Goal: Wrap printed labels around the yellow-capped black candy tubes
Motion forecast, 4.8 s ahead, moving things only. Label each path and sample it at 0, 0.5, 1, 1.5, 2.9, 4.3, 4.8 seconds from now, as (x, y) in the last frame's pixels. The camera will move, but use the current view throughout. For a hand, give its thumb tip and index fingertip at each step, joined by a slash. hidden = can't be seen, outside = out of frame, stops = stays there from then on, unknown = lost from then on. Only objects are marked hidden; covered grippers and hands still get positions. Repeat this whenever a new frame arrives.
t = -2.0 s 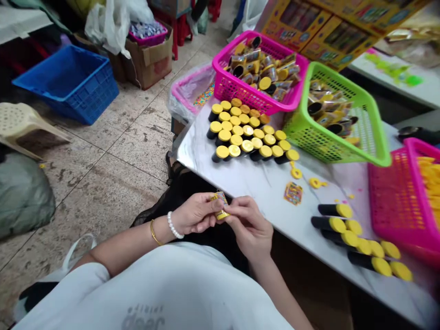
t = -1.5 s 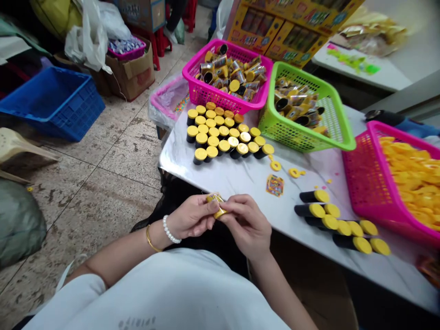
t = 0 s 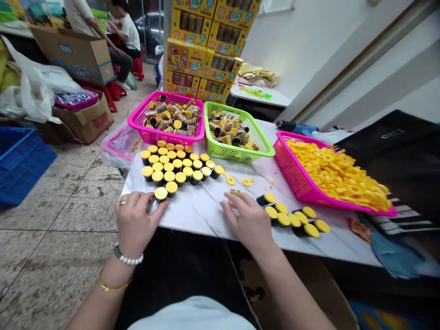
yellow-capped black candy tube: (171, 189) (171, 189) (171, 189) (171, 189) (184, 223) (188, 238) (196, 241)
yellow printed label sleeve: (234, 193) (213, 212) (185, 241) (188, 236) (176, 228) (178, 230) (189, 230)
left hand: (165, 202)/(154, 197) (183, 235)/(185, 242) (178, 238)/(177, 249) (168, 243)/(174, 242) (169, 233)/(169, 230) (170, 234)/(170, 236) (167, 241)/(166, 226)
right hand: (226, 205)/(226, 200) (215, 215)/(212, 214) (185, 242)/(185, 245) (191, 233)/(192, 251) (184, 228)/(180, 226) (189, 241)/(189, 232) (197, 245)/(197, 236)

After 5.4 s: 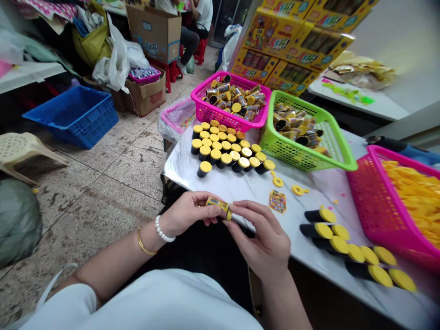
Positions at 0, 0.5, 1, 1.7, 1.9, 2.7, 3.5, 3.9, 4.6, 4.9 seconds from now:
yellow-capped black candy tube: (220, 208) (219, 200) (226, 211) (224, 216) (225, 212) (222, 210) hidden hidden hidden hidden
yellow printed label sleeve: (217, 206) (217, 199) (225, 210) (224, 213) (224, 210) (222, 208) hidden hidden hidden hidden
yellow printed label sleeve: (277, 201) (277, 201) (277, 201) (277, 201) (277, 201) (277, 201) (277, 201) (278, 198) (259, 194) (206, 210)
left hand: (230, 210)/(229, 205) (227, 204)/(219, 203) (228, 197)/(226, 203) (227, 195)/(225, 215) (226, 191)/(224, 213) (227, 195)/(222, 217) (201, 192)/(197, 193) (220, 212)/(214, 212) (217, 205)/(213, 207) (209, 202)/(206, 205)
right hand: (230, 217)/(229, 207) (224, 213)/(229, 204) (232, 216)/(234, 209) (232, 220)/(235, 216) (227, 221)/(228, 212) (228, 218)/(228, 212) (289, 173)/(291, 163) (279, 194)/(279, 194) (259, 195)/(257, 199) (219, 207)/(226, 196)

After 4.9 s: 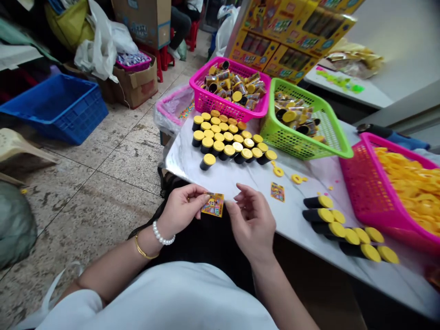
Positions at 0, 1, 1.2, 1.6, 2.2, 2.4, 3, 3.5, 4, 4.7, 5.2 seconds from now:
yellow-capped black candy tube: (208, 162) (208, 162) (208, 162) (208, 162) (205, 161) (216, 174) (212, 188) (202, 195) (208, 201) (211, 207) (213, 208)
yellow printed label sleeve: (213, 204) (199, 201) (198, 190) (195, 195) (186, 188) (188, 185) (196, 186) (191, 191) (204, 200) (209, 206) (212, 207)
left hand: (215, 196)/(211, 199) (197, 198)/(196, 194) (185, 192)/(179, 186) (189, 197)/(190, 192) (185, 186)/(182, 191) (183, 184)/(182, 186) (194, 180)/(191, 184) (204, 194)/(202, 191) (206, 203)/(208, 194) (209, 193)/(206, 207) (215, 186)/(213, 204)
right hand: (225, 200)/(231, 189) (205, 195)/(202, 204) (207, 186)/(206, 197) (203, 192)/(201, 202) (203, 166)/(204, 160) (215, 175)/(222, 158) (211, 191)/(218, 184) (206, 203)/(206, 188) (219, 209)/(214, 200) (217, 208)/(217, 200) (218, 212)/(215, 209)

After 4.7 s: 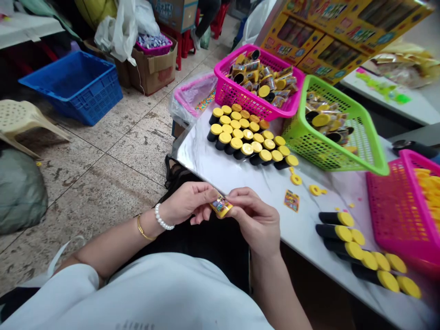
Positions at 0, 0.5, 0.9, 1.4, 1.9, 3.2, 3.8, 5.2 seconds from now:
yellow-capped black candy tube: (221, 205) (224, 206) (386, 119) hidden hidden hidden hidden hidden
yellow printed label sleeve: (220, 204) (223, 205) (383, 117) hidden hidden hidden hidden hidden
yellow printed label sleeve: (291, 200) (291, 200) (291, 200) (293, 191) (241, 199) (231, 200) (227, 204) (227, 206)
left hand: (224, 191)/(216, 204) (231, 184)/(223, 202) (231, 188)/(226, 189) (235, 203)/(226, 207) (241, 197)/(231, 200) (226, 205)/(222, 203) (226, 200)/(220, 202) (229, 201)/(223, 201)
right hand: (228, 208)/(230, 200) (228, 212)/(227, 208) (372, 133)/(381, 115) (292, 193)/(287, 194) (231, 210)/(225, 206) (233, 201)/(227, 206) (234, 203)/(231, 194) (252, 205)/(252, 188)

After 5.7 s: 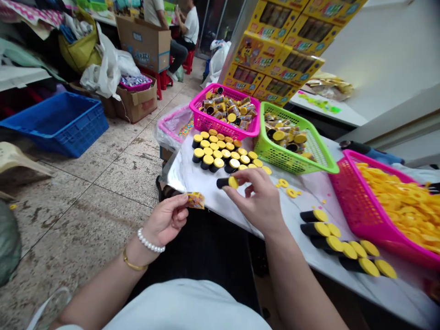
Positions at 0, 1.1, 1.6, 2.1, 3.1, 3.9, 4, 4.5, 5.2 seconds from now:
yellow-capped black candy tube: (227, 183) (225, 214) (212, 218) (251, 208) (271, 198) (354, 104) (347, 138) (282, 177) hidden
yellow printed label sleeve: (196, 200) (216, 210) (209, 217) (248, 207) (269, 197) (348, 104) (338, 138) (277, 175) hidden
left hand: (191, 197)/(191, 198) (202, 206)/(198, 196) (225, 229)/(219, 216) (259, 203)/(245, 200) (275, 184)/(258, 198) (259, 175)/(245, 175) (268, 175)/(253, 178) (279, 175)/(267, 182) (265, 196)/(255, 196)
right hand: (224, 185)/(229, 179) (221, 221)/(233, 208) (224, 229)/(222, 218) (255, 217)/(259, 206) (267, 207)/(269, 190) (388, 86)/(356, 101) (363, 130)/(335, 129) (298, 175)/(288, 171) outside

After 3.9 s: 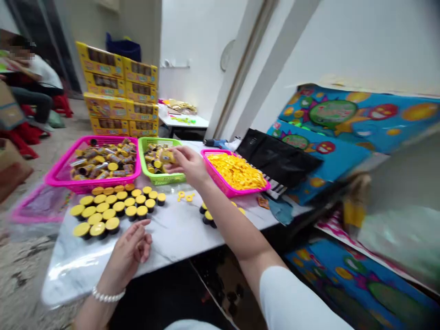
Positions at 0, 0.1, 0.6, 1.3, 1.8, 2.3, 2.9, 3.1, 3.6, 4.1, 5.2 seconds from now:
yellow-capped black candy tube: (167, 159) (173, 180) (164, 215) hidden hidden hidden hidden hidden hidden hidden hidden
yellow printed label sleeve: (166, 158) (171, 180) (162, 215) hidden hidden hidden hidden hidden hidden hidden hidden
stack of orange printed labels: (263, 202) (263, 202) (263, 202) (263, 202) (266, 202) (270, 203) (172, 248) (169, 252) (166, 250) (164, 265) (173, 241)
left hand: (149, 225)/(149, 222) (151, 224)/(154, 221) (158, 219)/(164, 219) (163, 237)/(164, 236) (164, 237)/(163, 236) (166, 238)/(167, 238) (165, 260)/(164, 249) (160, 261)/(161, 249) (158, 257)/(158, 250) (163, 253)/(162, 256) (177, 233)/(174, 237)
right hand: (170, 150)/(171, 152) (172, 176)/(170, 172) (169, 210)/(168, 207) (280, 196)/(281, 201) (263, 203)/(266, 202) (268, 201)/(277, 201) (169, 256)/(173, 240) (167, 256)/(170, 240) (165, 254)/(163, 240) (161, 259)/(166, 253) (182, 259)/(184, 256)

